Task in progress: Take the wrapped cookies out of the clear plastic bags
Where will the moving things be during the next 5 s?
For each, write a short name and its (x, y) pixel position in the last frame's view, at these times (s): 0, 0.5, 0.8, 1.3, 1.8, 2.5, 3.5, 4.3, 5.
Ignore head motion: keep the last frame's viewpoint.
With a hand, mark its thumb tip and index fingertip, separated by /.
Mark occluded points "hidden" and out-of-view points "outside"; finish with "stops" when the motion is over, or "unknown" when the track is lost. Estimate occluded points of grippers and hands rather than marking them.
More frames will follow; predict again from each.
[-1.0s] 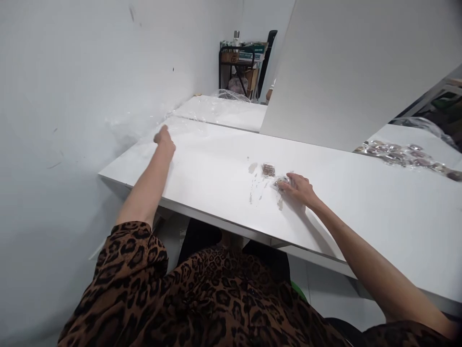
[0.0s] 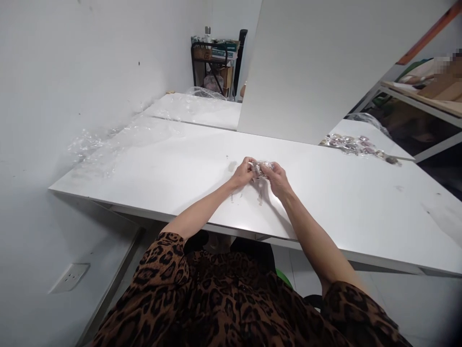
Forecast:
wrapped brown cookie: (256, 169) (263, 171) (270, 173) (279, 167) (280, 170) stops
wrapped tan cookie: (264, 171) (264, 176) (268, 177) (277, 171) (278, 173) stops
clear plastic bag: hidden (229, 133) (229, 133) (229, 133) (229, 136) (251, 165) (255, 150) (240, 168) (264, 158)
wrapped dark cookie: hidden hidden hidden hidden hidden hidden (241, 158) (232, 168) (248, 171)
left hand: (260, 173)/(256, 163) (267, 174)/(264, 165) (262, 170)/(261, 163) (227, 136)/(213, 124) (220, 132)/(221, 133) (233, 145)/(230, 150) (228, 152)/(231, 153) (214, 149)/(220, 145) (238, 115)/(251, 116)
right hand: (261, 165)/(266, 166) (275, 164)/(266, 168) (267, 171)/(268, 170) (271, 169)/(275, 168) unknown

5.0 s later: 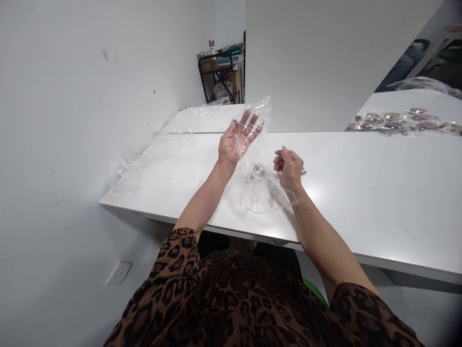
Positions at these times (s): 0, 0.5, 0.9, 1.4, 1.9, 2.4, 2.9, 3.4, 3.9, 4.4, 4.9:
wrapped brown cookie: (295, 171) (295, 171) (295, 171) (295, 171) (295, 171) (295, 171) (295, 171) (295, 171) (291, 167) (285, 172) (287, 178)
wrapped tan cookie: (293, 174) (293, 174) (293, 174) (293, 174) (293, 174) (293, 174) (293, 174) (293, 174) (288, 171) (284, 175) (285, 181)
clear plastic bag: (256, 159) (269, 112) (276, 106) (271, 167) (254, 176) (264, 197) (206, 129) (163, 125) (154, 130) stops
wrapped dark cookie: (260, 172) (275, 176) (269, 182) stops
wrapped golden cookie: (257, 171) (270, 169) (288, 196) stops
left hand: (233, 119)/(243, 119) (246, 51)/(269, 40) (224, 26)/outside (258, 114)/(261, 118) (235, 152)/(232, 156) (252, 188)/(251, 183) (192, 129)/(192, 135) (181, 123)/(178, 122) (279, 187)/(274, 175) (275, 185)/(270, 171) (277, 188)/(275, 174)
right hand: (282, 142)/(277, 154) (293, 137)/(290, 144) (264, 156)/(285, 133) (277, 147)/(267, 153) (266, 155)/(265, 158) (249, 178)/(248, 175) (268, 155)/(267, 152) (284, 148)/(283, 145) (280, 169)/(293, 160) (274, 170)/(287, 163) unknown

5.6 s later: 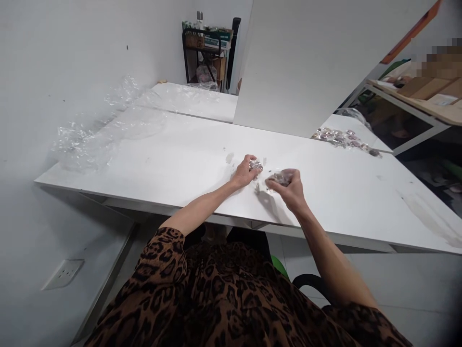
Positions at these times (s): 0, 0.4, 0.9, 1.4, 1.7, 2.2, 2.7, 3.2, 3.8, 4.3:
wrapped brown cookie: (279, 177) (267, 169) (304, 174) (323, 148) (331, 137) hidden hidden hidden hidden hidden
wrapped tan cookie: (276, 180) (266, 172) (301, 177) (321, 150) (330, 139) hidden hidden hidden hidden hidden
wrapped dark cookie: (255, 166) (261, 166) (303, 172) (323, 146) (331, 135) hidden hidden hidden hidden hidden
wrapped golden cookie: (274, 183) (266, 175) (299, 181) (320, 152) (329, 141) hidden hidden hidden hidden hidden
clear plastic bag: hidden (231, 113) (231, 113) (231, 113) (231, 113) (221, 122) (222, 125) (251, 137) (282, 147) (283, 153)
left hand: (260, 169)/(256, 161) (260, 155)/(260, 165) (273, 170)/(272, 165) (272, 174)/(270, 167) (273, 178)/(272, 171) (260, 166)/(267, 160) (245, 150)/(245, 148) (234, 139)/(235, 141) (231, 131)/(237, 151) (263, 165)/(259, 164)
right hand: (266, 182)/(281, 173) (254, 168)/(264, 164) (296, 170)/(299, 172) unknown

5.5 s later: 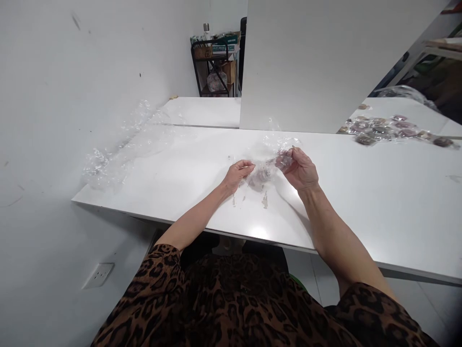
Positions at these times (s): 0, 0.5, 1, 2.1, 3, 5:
clear plastic bag: (269, 162) (290, 183) (308, 196) (331, 225) (333, 211) hidden
wrapped brown cookie: (261, 176) (280, 186) hidden hidden hidden hidden
wrapped pink cookie: hidden (277, 170) (270, 169) hidden (267, 167) hidden
left hand: (255, 165)/(250, 166) (279, 219)/(281, 221) (288, 194)/(286, 196) (291, 204)/(291, 197) (270, 191)/(262, 182) (224, 174)/(231, 170)
right hand: (291, 147)/(291, 153) (303, 155)/(305, 152) (286, 162)/(296, 163) (344, 172)/(340, 177) (369, 170)/(366, 174) unknown

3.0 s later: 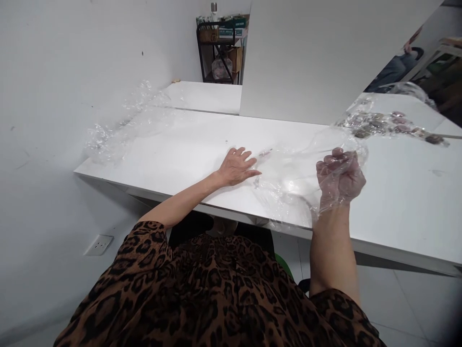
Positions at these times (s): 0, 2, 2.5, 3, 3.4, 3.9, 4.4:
clear plastic bag: (307, 178) hidden hidden (190, 102) (203, 132) (228, 153) (221, 169)
wrapped pink cookie: (263, 156) hidden hidden (243, 151) stops
left hand: (261, 173)/(255, 166) (220, 156)/(226, 153) (223, 149)/(224, 145) (235, 132)/(227, 107) (200, 123)/(203, 123) (227, 176)/(222, 141) (226, 163)/(225, 164)

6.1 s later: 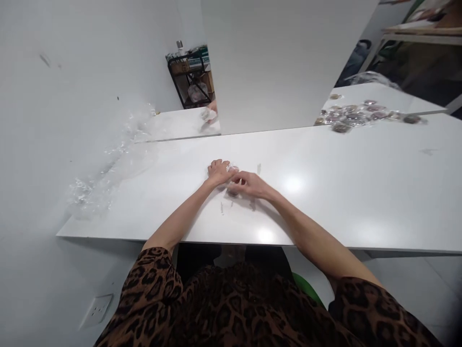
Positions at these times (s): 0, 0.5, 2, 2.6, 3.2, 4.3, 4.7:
wrapped brown cookie: (235, 187) (236, 185) (332, 114) (332, 123) stops
wrapped pink cookie: (232, 171) (224, 167) (333, 111) (330, 120) stops
clear plastic bag: (209, 116) (209, 116) (209, 116) (209, 116) (213, 141) (235, 165) (235, 175)
left hand: (236, 171)/(230, 165) (229, 167)/(224, 166) (248, 174)/(249, 171) (247, 173)/(251, 170) (239, 166)/(244, 164) (233, 163)/(233, 157) (221, 160)/(223, 155)
right hand: (228, 186)/(232, 186) (232, 194)/(236, 182) (331, 109)/(337, 110) (236, 146)/(240, 143) (217, 146)/(219, 138) (245, 158)/(248, 162) (260, 147)/(255, 155)

